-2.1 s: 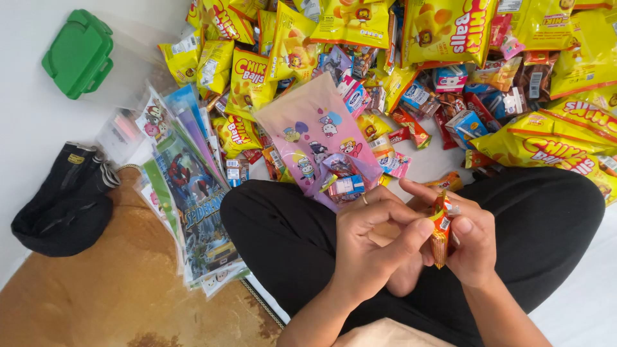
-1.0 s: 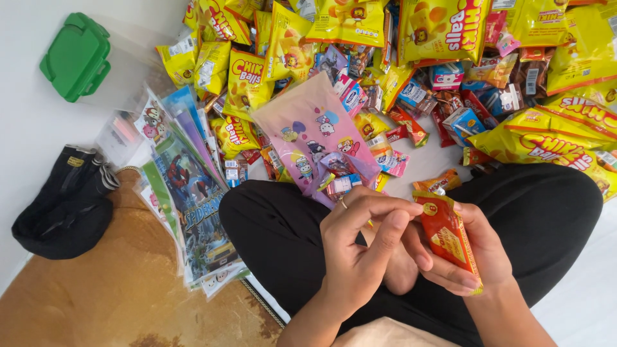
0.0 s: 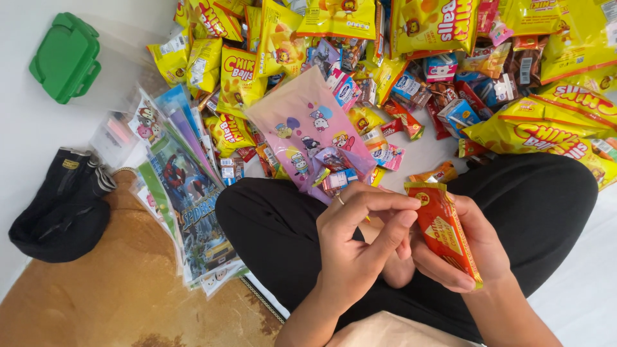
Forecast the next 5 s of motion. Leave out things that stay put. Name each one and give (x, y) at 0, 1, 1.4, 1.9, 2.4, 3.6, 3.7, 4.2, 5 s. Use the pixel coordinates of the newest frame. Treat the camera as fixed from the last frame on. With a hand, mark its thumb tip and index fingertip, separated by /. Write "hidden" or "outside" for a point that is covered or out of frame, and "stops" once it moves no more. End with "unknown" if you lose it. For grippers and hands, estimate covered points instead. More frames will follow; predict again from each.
red-orange wafer packet: (444, 234) (454, 240) (431, 167) (437, 139) (448, 193) (471, 205) (472, 163) (458, 164) (442, 91)
left hand: (410, 211)/(411, 201) (311, 186)/(312, 175) (293, 188)/(291, 179) (274, 188)/(272, 177) (445, 219)/(445, 197) (469, 236)/(427, 221) (432, 220)/(395, 169) (434, 207)/(437, 187) (317, 192)/(317, 176)
right hand: (441, 195)/(404, 260) (495, 232)/(418, 189) (416, 171)/(428, 150) (470, 109)/(416, 154) (468, 176)/(424, 209) (504, 191)/(427, 213) (516, 149)/(438, 165) (482, 140)/(444, 146) (454, 115)/(453, 111)

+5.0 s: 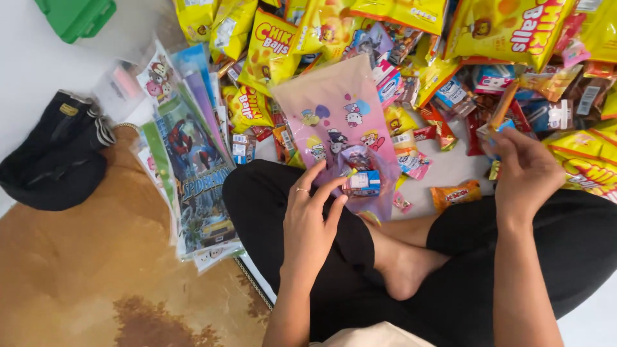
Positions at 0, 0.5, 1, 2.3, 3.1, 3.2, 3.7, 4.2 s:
red-orange wafer packet: (502, 108) (481, 125) hidden (442, 167) stops
small brown snack packet: hidden hidden hidden (362, 193) (371, 197) (375, 196) (377, 192) (370, 195)
left hand: (344, 196)/(346, 178) (331, 190)/(339, 177) (333, 184)/(338, 175) (324, 188)/(332, 177) (325, 191)/(333, 180) (327, 192)/(334, 182) (326, 187)/(333, 179) (322, 188)/(330, 178)
right hand: (505, 135)/(504, 130) (492, 164)/(481, 132) (487, 119)/(494, 104) (367, 203)/(362, 184) (486, 128)/(477, 104) (486, 123)/(479, 96) (469, 91)/(464, 94) (462, 94)/(459, 90)

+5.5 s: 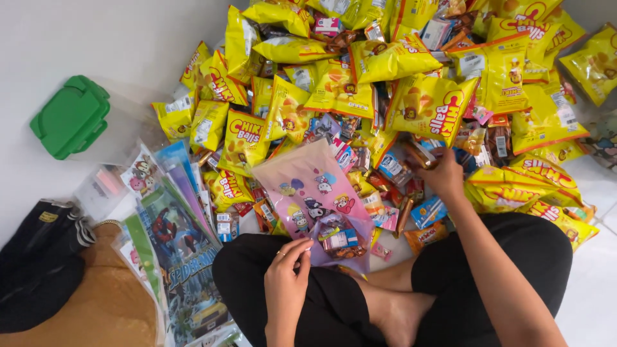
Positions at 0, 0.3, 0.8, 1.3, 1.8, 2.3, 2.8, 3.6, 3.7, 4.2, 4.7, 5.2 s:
pink cartoon goodie bag: (314, 200) (315, 201) (315, 202) (314, 203) (313, 204) (313, 204) (311, 206) (352, 235) (354, 238) (349, 225) (355, 218) (348, 223)
yellow Chiki Balls bag: (504, 191) (504, 191) (504, 191) (504, 191) (504, 191) (504, 191) (504, 191) (504, 191) (504, 191) (504, 191) (475, 152) (547, 149)
left hand: (307, 252)/(314, 242) (310, 251)/(316, 241) (309, 252)/(315, 242) (309, 250)/(315, 240) (309, 256)/(313, 244) (314, 270)/(308, 257) (291, 269)/(293, 266) (219, 283)/(232, 288) (220, 279)/(238, 283) (271, 268)/(278, 265) (287, 271)/(291, 266) (282, 277)/(289, 272)
right hand: (417, 171)/(434, 155) (421, 176)/(425, 167) (413, 156)/(414, 139) (419, 156)/(414, 150) (353, 247)/(352, 229) (384, 243)/(362, 237) (367, 237)/(364, 239) (482, 205)/(468, 215) (472, 198)/(466, 192) (479, 188)/(484, 128) (483, 158)/(501, 156) (564, 160)/(586, 76)

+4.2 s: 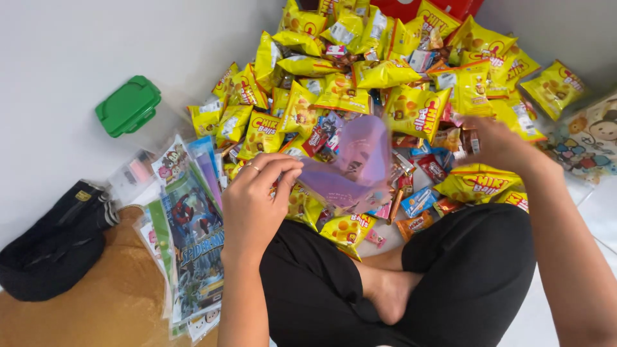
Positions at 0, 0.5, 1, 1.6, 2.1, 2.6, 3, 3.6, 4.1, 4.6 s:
pink cartoon goodie bag: (349, 169) (354, 167) (348, 170) (348, 186) (341, 173) (347, 169) (481, 69) outside (592, 172) (592, 172)
yellow Chiki Balls bag: (479, 184) (449, 141) (449, 63) (353, 146) (333, 182) hidden hidden hidden hidden hidden
left hand: (294, 167)/(299, 166) (305, 171)/(308, 168) (301, 175)/(306, 172) (295, 181)/(298, 179) (286, 183)/(289, 184) (288, 176)/(294, 175) (281, 174)/(256, 150) (341, 174)/(327, 143) (529, 282)/(529, 269) (307, 165)/(317, 156)
right hand: (455, 167)/(457, 121) (459, 148)/(473, 146) (469, 78)/(478, 36) (387, 146)/(349, 120) (354, 163)/(345, 140) (373, 174)/(369, 141) (549, 97)/(521, 115) outside (361, 166)/(360, 138) (304, 224)/(296, 213)

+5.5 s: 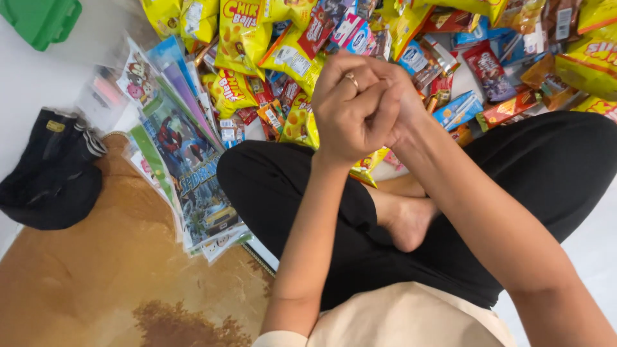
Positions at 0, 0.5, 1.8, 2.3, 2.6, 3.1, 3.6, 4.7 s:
Spider-Man goodie bag: (191, 169) (191, 169) (191, 169) (172, 181) (173, 174) (386, 12) (432, 90) (402, 97)
left hand: (394, 84)/(388, 94) (356, 71)/(364, 89) (208, 119)/(179, 121) (202, 120)/(194, 112) (194, 101)/(188, 98) (373, 124)/(398, 112) (344, 127)/(349, 123) (366, 182)/(366, 164)
right hand: (356, 67)/(370, 83) (345, 111)/(350, 84) (448, 123)/(436, 116) unknown

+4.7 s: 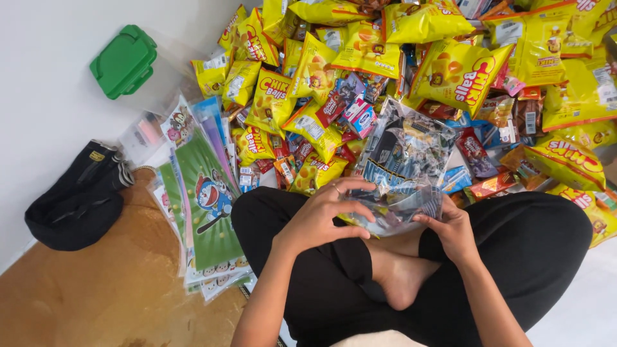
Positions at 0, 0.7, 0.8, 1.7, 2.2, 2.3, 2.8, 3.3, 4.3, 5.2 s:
red-orange wafer packet: (425, 184) (425, 184) hidden hidden hidden hidden hidden hidden hidden (455, 183)
Spider-Man goodie bag: (403, 172) (378, 195) (381, 192) (396, 166) (388, 178) (391, 173) (389, 165) (393, 161) (396, 180) (388, 179)
pink and blue milk carton: hidden hidden hidden (476, 141) (462, 178) (449, 186) (436, 209) (391, 203) (380, 199) (378, 199)
left hand: (371, 237)/(372, 222) (350, 255)/(360, 252) (348, 248)/(359, 246) (371, 203)/(375, 187) (371, 212)/(374, 196) (372, 214)/(375, 197) (375, 212)/(374, 195) (363, 212)/(363, 182) (338, 196)/(341, 178) (339, 198)/(342, 181)
right hand: (411, 219)/(418, 210) (424, 243)/(398, 220) (446, 208)/(424, 179) (492, 140)/(470, 142) (456, 195)/(464, 185) (439, 209)/(460, 172) (431, 222)/(443, 193) (391, 219)/(389, 193) (466, 182)/(467, 178) (499, 201)/(502, 203)

